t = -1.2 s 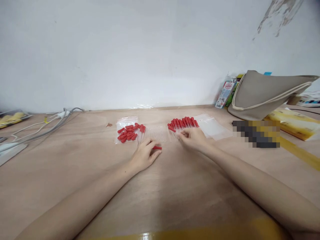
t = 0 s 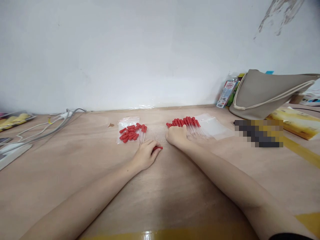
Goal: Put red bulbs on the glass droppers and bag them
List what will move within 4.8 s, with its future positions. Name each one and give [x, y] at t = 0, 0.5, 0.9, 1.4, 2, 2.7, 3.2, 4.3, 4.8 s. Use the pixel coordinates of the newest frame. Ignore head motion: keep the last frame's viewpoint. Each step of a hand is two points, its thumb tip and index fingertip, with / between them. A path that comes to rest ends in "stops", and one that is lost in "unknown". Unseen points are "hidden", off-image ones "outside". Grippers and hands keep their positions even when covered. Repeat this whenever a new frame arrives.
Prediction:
red rubber bulb: [158, 147] [158, 144] [158, 144] [160, 149] [157, 151] [160, 153] [171, 132] hidden [171, 127]
clear glass dropper tube: hidden [179, 136] [169, 144] [171, 149] [169, 150] [169, 152] [179, 136] hidden hidden
left hand: [160, 148]/[161, 149] [160, 147]/[161, 143] [160, 147]/[161, 144] [163, 151]/[165, 151] [164, 153]/[164, 152] [164, 155]/[164, 153] [162, 150]/[160, 138] [149, 138]/[150, 137] [136, 137]/[134, 138]
right hand: [169, 133]/[171, 136] [182, 137]/[179, 134] [176, 146]/[173, 146] [175, 148]/[174, 150] [171, 150]/[173, 154] [169, 151]/[171, 158] [178, 138]/[183, 145] [166, 132]/[167, 134] [180, 146]/[184, 150]

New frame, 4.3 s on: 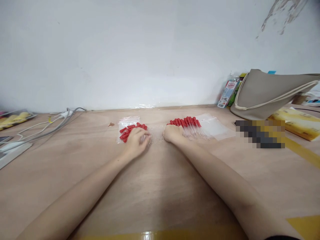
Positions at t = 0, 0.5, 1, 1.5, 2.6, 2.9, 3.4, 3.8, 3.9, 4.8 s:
red rubber bulb: hidden hidden [154, 151] [159, 147] [160, 153] [161, 153] [162, 152] [164, 144] [171, 127] hidden
clear glass dropper tube: hidden [175, 143] [176, 147] [171, 148] [171, 152] [171, 152] [169, 152] [173, 147] [177, 134] hidden
left hand: [149, 137]/[150, 137] [136, 136]/[134, 138] [151, 152]/[154, 151] [161, 149]/[161, 149] [165, 154]/[165, 154] [165, 155]/[166, 155] [163, 154]/[165, 152] [163, 151]/[163, 139] [162, 152]/[163, 141] [163, 153]/[164, 149]
right hand: [166, 132]/[167, 133] [180, 146]/[184, 150] [178, 149]/[181, 149] [175, 149]/[177, 152] [173, 150]/[173, 153] [171, 151]/[174, 155] [169, 150]/[171, 157] [174, 147]/[174, 152] [177, 133]/[179, 140] [171, 127]/[178, 130]

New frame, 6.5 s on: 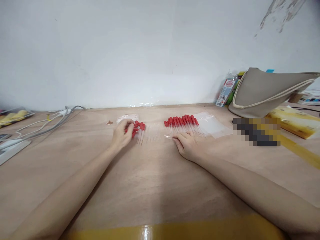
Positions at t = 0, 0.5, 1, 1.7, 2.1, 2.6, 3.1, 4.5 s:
red rubber bulb: [126, 129] [156, 142] [158, 146] [157, 149] [157, 146] [159, 147] [160, 148] hidden
clear glass dropper tube: [170, 137] [167, 142] [168, 145] [167, 148] [166, 146] [167, 147] [169, 149] hidden
left hand: [133, 125]/[135, 124] [160, 145]/[158, 140] [160, 147]/[162, 147] [161, 151]/[162, 149] [161, 149]/[163, 147] [160, 148]/[162, 149] [160, 149]/[158, 154] [158, 151]/[158, 150]
right hand: [176, 139]/[173, 139] [173, 144]/[172, 145] [172, 146]/[171, 148] [168, 148]/[171, 152] [167, 146]/[170, 152] [169, 147]/[170, 150] [171, 149]/[171, 151] [168, 124]/[171, 127]

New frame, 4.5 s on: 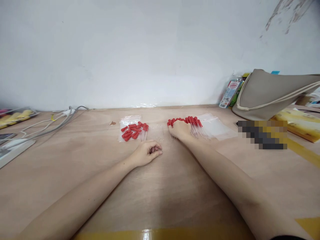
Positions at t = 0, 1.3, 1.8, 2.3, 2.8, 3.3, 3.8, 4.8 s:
red rubber bulb: hidden [136, 131] [157, 139] [161, 144] [162, 145] [162, 151] [161, 148] [178, 123]
clear glass dropper tube: hidden [177, 136] [174, 141] [171, 145] [172, 147] [172, 150] [170, 149] [182, 130]
left hand: [162, 152]/[162, 151] [138, 131]/[140, 130] [158, 141]/[155, 141] [163, 144]/[162, 143] [165, 148]/[165, 146] [166, 152]/[166, 152] [164, 151]/[165, 148] [162, 150]/[163, 150]
right hand: [171, 125]/[174, 128] [177, 136]/[177, 136] [179, 145]/[175, 143] [177, 148]/[174, 147] [177, 150]/[172, 149] [176, 150]/[174, 151] [173, 150]/[173, 152] [179, 126]/[183, 130]

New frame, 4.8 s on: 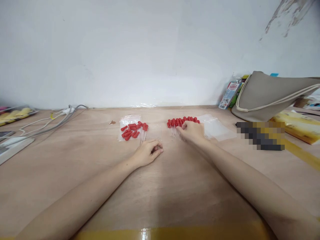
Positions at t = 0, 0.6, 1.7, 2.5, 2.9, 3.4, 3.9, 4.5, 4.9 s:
red rubber bulb: hidden [133, 132] [162, 150] [161, 146] [163, 152] [162, 152] [162, 151] [180, 122] hidden
clear glass dropper tube: hidden hidden [174, 145] [173, 149] [174, 152] [173, 153] [172, 151] [184, 129] hidden
left hand: [162, 150]/[162, 149] [139, 132]/[135, 133] [164, 150]/[166, 151] [165, 148]/[164, 148] [166, 153]/[168, 153] [167, 155]/[168, 154] stops
right hand: [179, 126]/[182, 130] [161, 131]/[164, 132] [181, 147]/[177, 146] [177, 152]/[179, 155] [179, 151]/[176, 153] [176, 152]/[175, 155] [173, 151]/[175, 158] [182, 125]/[183, 131] [177, 125]/[178, 129]

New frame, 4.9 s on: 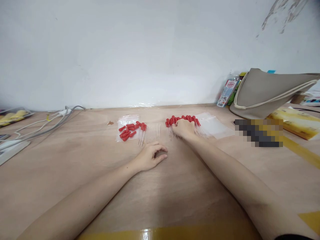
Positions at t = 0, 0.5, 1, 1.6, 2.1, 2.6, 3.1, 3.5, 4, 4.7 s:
red rubber bulb: hidden hidden hidden [137, 124] [139, 128] [157, 146] [158, 147] [157, 152] [157, 153] [161, 146]
clear glass dropper tube: hidden hidden hidden [173, 138] [171, 140] [169, 145] [169, 148] [168, 150] [168, 152] [171, 151]
left hand: [167, 155]/[169, 153] [166, 156]/[168, 153] [159, 144]/[158, 146] [135, 122]/[139, 123] [143, 127]/[145, 124] [159, 149]/[161, 146] [161, 149]/[161, 150] [162, 153]/[163, 153] [163, 155]/[163, 154] [160, 151]/[161, 143]
right hand: [175, 124]/[177, 128] [163, 128]/[167, 131] [163, 130]/[164, 131] [177, 144]/[174, 138] [177, 143]/[174, 143] [174, 147]/[173, 147] [172, 150]/[172, 152] [172, 150]/[172, 152] [169, 151]/[173, 155] [173, 150]/[177, 156]

